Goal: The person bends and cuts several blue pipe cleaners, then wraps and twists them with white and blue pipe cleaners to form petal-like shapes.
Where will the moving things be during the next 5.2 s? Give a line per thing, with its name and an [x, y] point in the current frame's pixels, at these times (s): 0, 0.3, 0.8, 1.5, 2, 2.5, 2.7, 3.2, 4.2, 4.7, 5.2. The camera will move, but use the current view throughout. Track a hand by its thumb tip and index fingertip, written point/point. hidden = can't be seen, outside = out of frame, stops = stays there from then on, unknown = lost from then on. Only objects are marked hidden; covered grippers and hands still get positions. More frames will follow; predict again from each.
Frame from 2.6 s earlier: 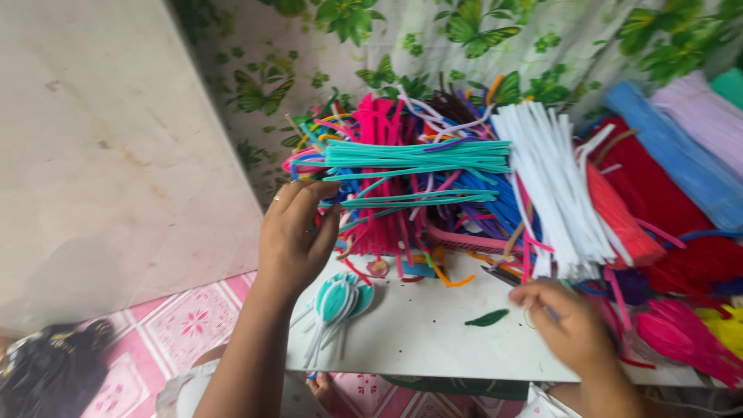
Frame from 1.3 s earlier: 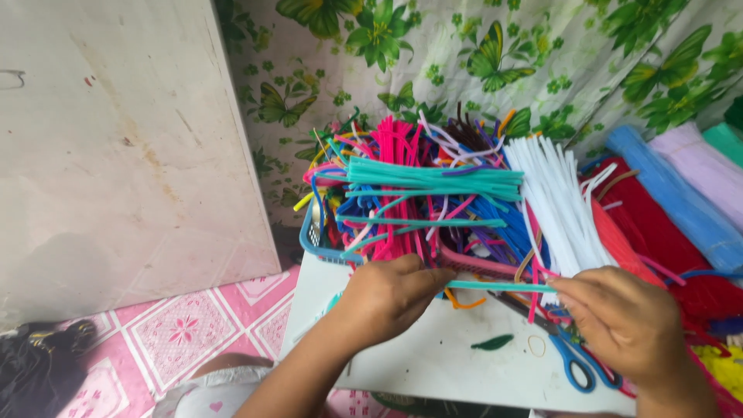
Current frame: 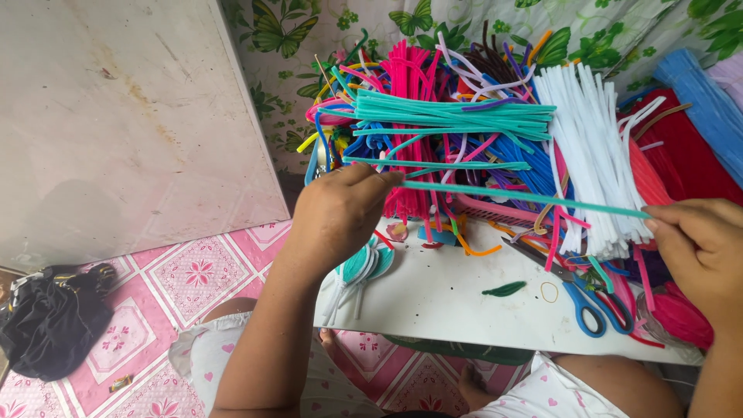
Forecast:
long teal pipe cleaner: [522, 196] [458, 142] [338, 166] [360, 171] [361, 172] [351, 167] [350, 166] [349, 166] [388, 182] [433, 197] [445, 200]
small bunch of teal pipe cleaners: hidden hidden hidden [436, 115] [466, 81] [475, 66] [470, 64] [483, 62] [481, 258] [477, 249] [475, 251]
left hand: [383, 188]/[398, 176] [341, 157]/[354, 150] [378, 153]/[398, 148] [397, 166]/[416, 168] [396, 164]/[416, 170] [389, 158]/[410, 163] [389, 158]/[410, 161] [389, 157]/[412, 160] [428, 177]/[456, 166] [467, 203]/[462, 228] [474, 211]/[498, 213]
right hand: [656, 218]/[649, 207] [601, 196]/[598, 184] [448, 123]/[443, 113] [433, 130]/[425, 105] [450, 81]/[447, 70] [460, 67]/[457, 75] [457, 59]/[445, 63] [456, 56]/[467, 71] [476, 249]/[456, 252] [476, 238]/[455, 242] [472, 243]/[456, 242]

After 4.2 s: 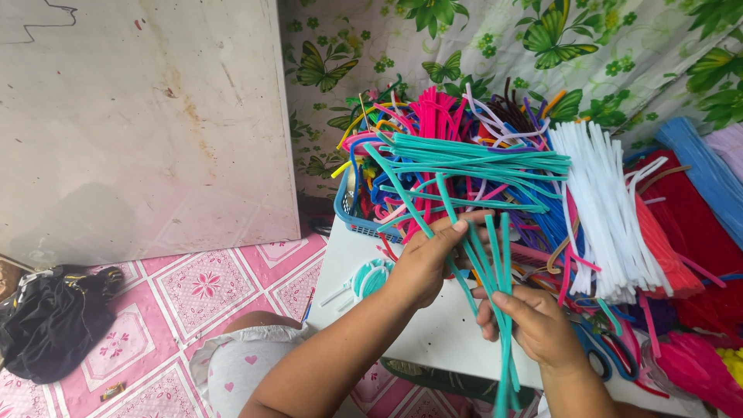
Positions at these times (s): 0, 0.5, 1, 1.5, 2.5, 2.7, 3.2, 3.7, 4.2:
long teal pipe cleaner: [423, 224] [464, 242] [474, 245] [485, 258] [492, 311] hidden hidden hidden hidden
small bunch of teal pipe cleaners: [502, 304] [501, 296] [498, 297] [499, 294] [513, 321] [505, 320] [483, 309] [482, 326] [479, 329]
left hand: [463, 223]/[488, 215] [497, 251]/[490, 274] [503, 259]/[524, 262] [512, 271]/[510, 281] [491, 247]/[503, 259] [501, 260]/[491, 279] [515, 271]/[535, 282] [525, 288]/[539, 316] [525, 294]/[523, 331]
right hand: [498, 294]/[476, 295] [498, 284]/[476, 285] [494, 288]/[477, 286] [502, 290]/[489, 272] [511, 308]/[490, 303] [499, 309]/[476, 305] [527, 319]/[522, 305] [508, 309]/[481, 247] [520, 294]/[489, 252]

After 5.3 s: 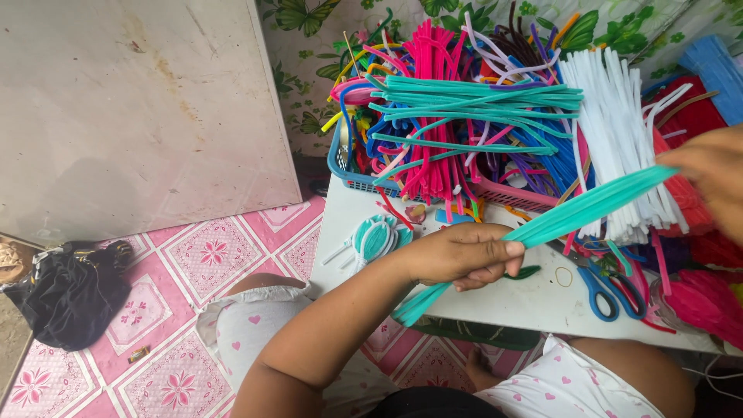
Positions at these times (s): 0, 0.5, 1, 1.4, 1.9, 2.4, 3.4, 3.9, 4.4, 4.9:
small bunch of teal pipe cleaners: [532, 235] [652, 196] [597, 147] [479, 165] [470, 189] [476, 200] [478, 251] [513, 291] [532, 297] [508, 263]
left hand: [518, 249]/[512, 275] [499, 256]/[485, 270] [465, 241]/[451, 242] [488, 216]/[485, 221] [491, 242]/[484, 232] [495, 245]/[489, 245] [517, 264]/[504, 240] [529, 312]/[516, 281] [530, 308]/[534, 295] [519, 277]/[516, 271]

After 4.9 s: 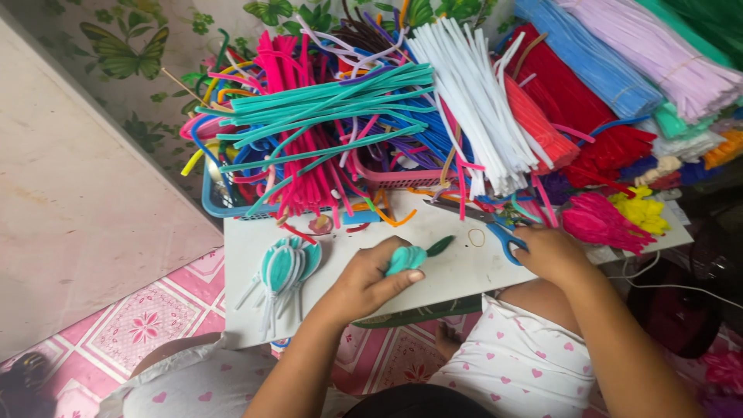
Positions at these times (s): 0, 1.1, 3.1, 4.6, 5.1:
small bunch of teal pipe cleaners: [405, 260] [402, 277] [418, 293] [451, 325] [429, 301]
blue-handled scissors: [493, 224] [487, 323] hidden [496, 351] [525, 289]
left hand: [416, 272]/[415, 265] [413, 295]/[411, 285] [427, 303]/[420, 295] [451, 339]/[438, 345] [438, 325]/[429, 310]
right hand: [515, 249]/[513, 233] [502, 341]/[503, 360] unknown

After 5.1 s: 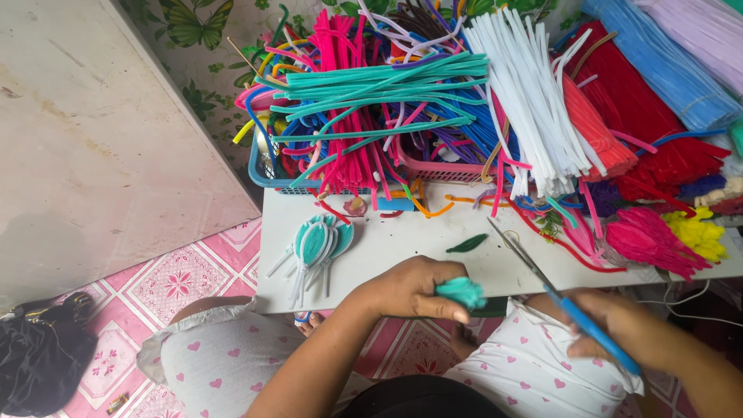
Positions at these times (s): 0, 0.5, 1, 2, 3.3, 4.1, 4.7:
small bunch of teal pipe cleaners: [460, 291] [450, 263] [473, 290] [426, 265] [376, 275] stops
blue-handled scissors: [557, 297] [519, 225] [503, 242] stops
long teal pipe cleaner: [371, 134] [371, 134] [371, 134] [371, 134] [354, 152] [366, 233] [395, 149]
left hand: [466, 317]/[457, 301] [456, 277]/[450, 278] [481, 306]/[489, 289] [426, 284]/[417, 290] [325, 154]/[321, 158] [260, 250]/[271, 240] [345, 246]/[343, 244]
right hand: [569, 354]/[561, 318] [538, 257]/[542, 231] [494, 274]/[455, 277] [455, 224]/[423, 226] [431, 248]/[420, 238] [468, 232]/[451, 221] [452, 227]/[447, 221]

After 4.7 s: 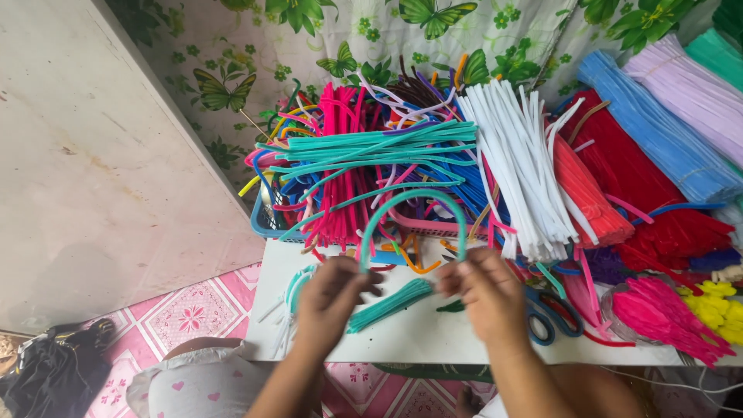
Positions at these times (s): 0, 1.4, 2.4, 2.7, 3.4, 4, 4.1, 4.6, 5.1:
small bunch of teal pipe cleaners: [390, 305] [390, 305] [390, 305] [386, 300] [390, 290] [394, 290] [411, 309] stops
long teal pipe cleaner: [416, 193] [357, 289] [355, 290] [348, 303] [378, 310] [381, 311] [381, 311] [383, 310] [388, 306]
left hand: [365, 279]/[363, 276] [401, 320]/[406, 307] [353, 280]/[359, 271] [356, 294]/[360, 284] [387, 301]/[391, 296] [388, 301]/[393, 297] [388, 302]/[393, 296] [391, 298]/[395, 293] [397, 298]/[395, 294]
right hand: [467, 267]/[463, 261] [422, 321]/[413, 329] [424, 300]/[413, 298] [415, 298]/[412, 294] [421, 303]/[419, 296] [427, 299]/[424, 294] [427, 299]/[423, 294] [426, 290]/[416, 290] [416, 301]/[410, 300]

